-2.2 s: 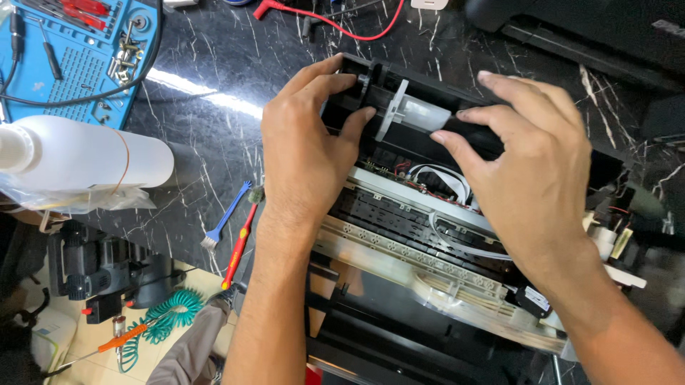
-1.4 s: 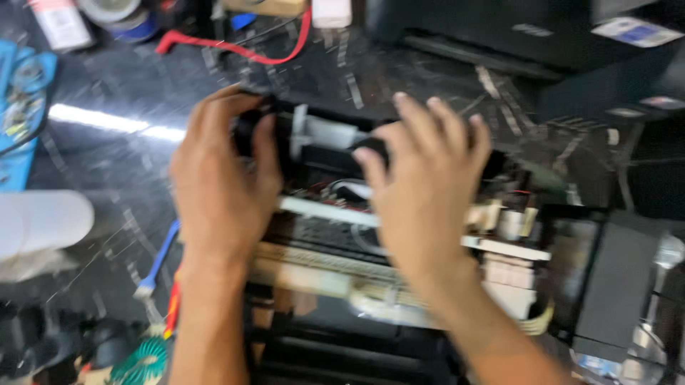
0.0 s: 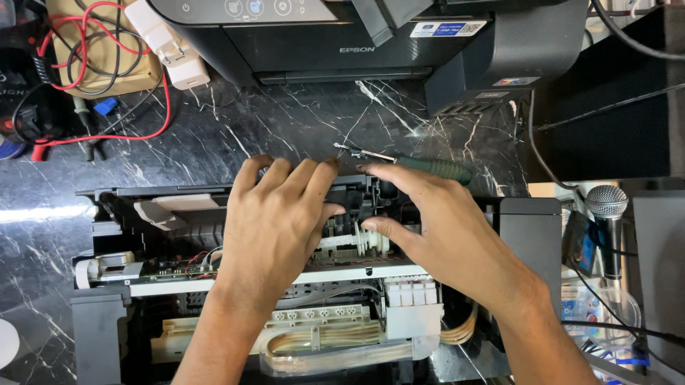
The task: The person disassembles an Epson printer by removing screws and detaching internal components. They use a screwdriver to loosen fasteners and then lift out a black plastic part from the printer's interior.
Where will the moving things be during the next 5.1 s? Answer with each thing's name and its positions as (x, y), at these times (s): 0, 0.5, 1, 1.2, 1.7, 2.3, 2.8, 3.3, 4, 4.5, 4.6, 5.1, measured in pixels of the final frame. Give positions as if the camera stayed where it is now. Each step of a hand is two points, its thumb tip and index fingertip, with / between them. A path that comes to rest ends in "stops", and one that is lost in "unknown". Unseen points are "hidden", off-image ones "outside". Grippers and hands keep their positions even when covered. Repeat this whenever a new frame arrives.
black plastic paper support with grey guide: (219, 219) (222, 218) (223, 219) (222, 220) (220, 215) (230, 214) (213, 218) (230, 215) (243, 219) (242, 219) (245, 218) (249, 217)
left hand: (340, 204)/(330, 171) (336, 202)/(326, 178) (346, 201)/(325, 182) (339, 208)/(326, 177) (342, 201)/(320, 187) (308, 181)/(317, 186) (332, 219)/(323, 164) (344, 212)/(347, 161) (374, 194)/(364, 166) (369, 193)/(363, 153) (371, 195)/(360, 152) (381, 198)/(358, 189)
right hand: (364, 224)/(366, 165) (364, 224)/(366, 164) (389, 210)/(370, 167) (383, 208)/(372, 168) (369, 217)/(378, 170) (354, 222)/(385, 193) (348, 230)/(364, 166) (372, 227)/(372, 164) (378, 212)/(362, 173) (377, 212)/(361, 175) (379, 212)/(363, 172) (379, 210)/(375, 197)

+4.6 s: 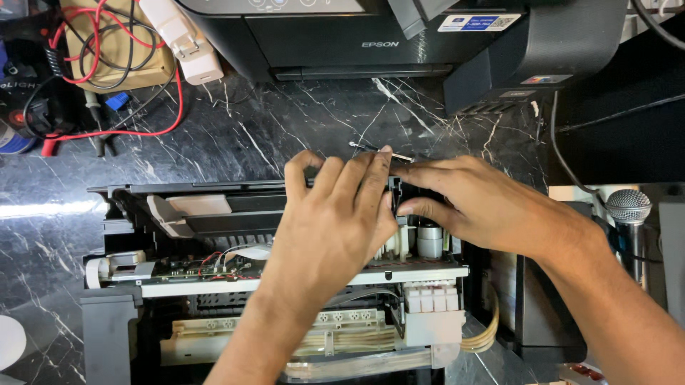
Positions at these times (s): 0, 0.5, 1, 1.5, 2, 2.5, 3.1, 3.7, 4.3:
black plastic paper support with grey guide: (260, 216) (266, 216) (267, 214) (268, 215) (269, 216) (269, 215) (270, 214) (268, 216) (323, 215)
left hand: (392, 195)/(382, 150) (405, 198)/(380, 189) (394, 190)/(375, 188) (406, 192)/(375, 185) (401, 196)/(374, 179) (399, 197)/(376, 195) (392, 190)/(370, 197) (387, 203)/(374, 201) (301, 218)/(264, 206)
right hand: (398, 212)/(381, 171) (399, 211)/(393, 197) (402, 210)/(385, 170) (401, 208)/(384, 171) (398, 212)/(380, 167) (400, 208)/(376, 167) (400, 213)/(385, 173) (400, 213)/(378, 168) (411, 193)/(397, 167)

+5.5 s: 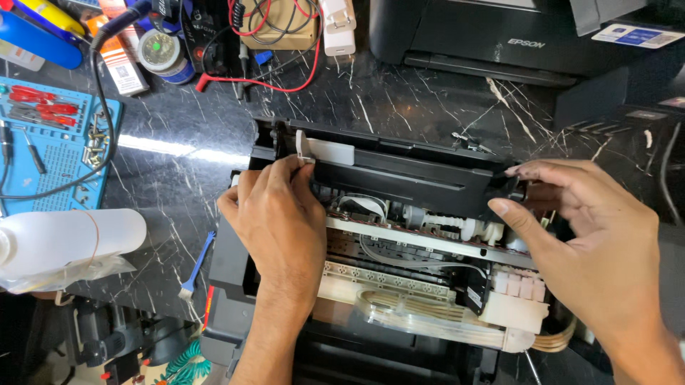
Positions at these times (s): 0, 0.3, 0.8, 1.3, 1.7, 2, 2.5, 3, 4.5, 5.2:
black plastic paper support with grey guide: (401, 179) (399, 182) (396, 186) (399, 187) (396, 190) (400, 176) (403, 182) (396, 186) (402, 192) (434, 181)
left hand: (303, 169)/(304, 167) (300, 172)/(302, 170) (298, 173)/(302, 169) (298, 174)/(301, 171) (295, 174)/(301, 171) (301, 172)/(301, 171) (304, 172)/(302, 175) (300, 176)/(301, 170) (307, 181)/(309, 181) (273, 158)/(269, 132)
right hand: (497, 207)/(518, 173) (500, 221)/(514, 183) (501, 214)/(517, 182) (509, 218)/(532, 184) (501, 228)/(519, 199) (519, 194)/(535, 161) (509, 212)/(519, 184) (503, 230)/(509, 199) (515, 217)/(526, 195) (556, 201)/(580, 168)

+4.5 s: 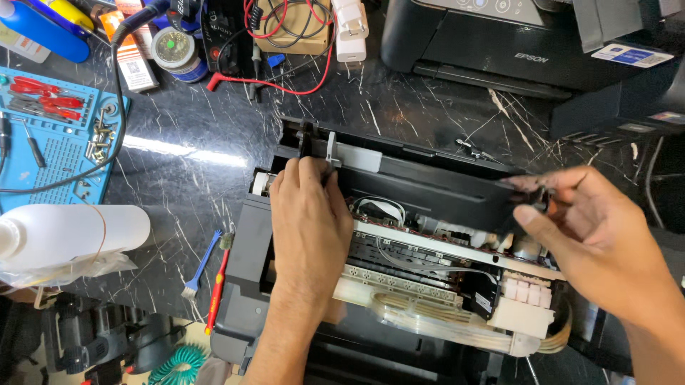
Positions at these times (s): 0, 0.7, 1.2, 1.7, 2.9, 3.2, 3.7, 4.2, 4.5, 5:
black plastic paper support with grey guide: (420, 190) (450, 182) (503, 169) (539, 127) (279, 271) (336, 279) (409, 257) (421, 272) (268, 335) (168, 191)
small metal coil spring: hidden hidden hidden hidden hidden hidden (553, 217) (436, 221) (310, 249) (157, 203)
left hand: (328, 177)/(330, 177) (297, 154)/(295, 128) (377, 150)/(366, 108) (322, 156)/(358, 104) (255, 246)/(269, 224) (305, 243)/(305, 221) (402, 240)/(399, 222) (451, 248)/(429, 233) (271, 293)/(266, 260) (170, 191)/(144, 171)
right hand: (525, 217)/(535, 197) (565, 202)/(588, 172) (637, 180)/(650, 152) (633, 256)/(653, 246) (488, 219)/(465, 219) (473, 208)/(464, 206) (578, 240)/(536, 226) (467, 252)/(459, 234) (307, 278)/(334, 271) (161, 232)/(194, 206)

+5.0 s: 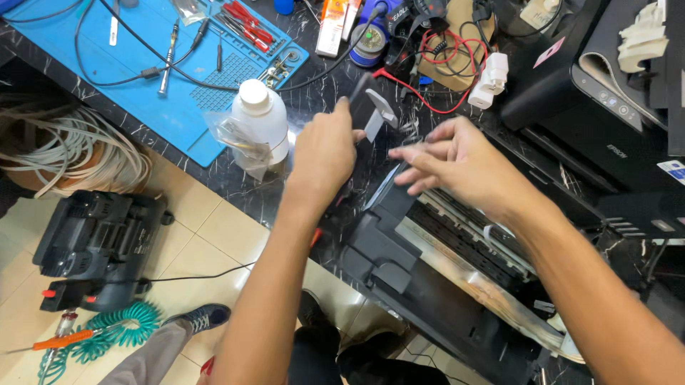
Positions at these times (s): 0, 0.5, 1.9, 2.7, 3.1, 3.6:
black plastic paper support with grey guide: (359, 134) (367, 134) outside outside outside outside
small metal coil spring: (410, 132) (396, 123) outside outside outside hidden
left hand: (360, 134)/(343, 112) (366, 133)/(358, 113) outside outside outside (665, 174)/(656, 147)
right hand: (408, 151)/(426, 146) (388, 137)/(388, 124) outside outside outside outside

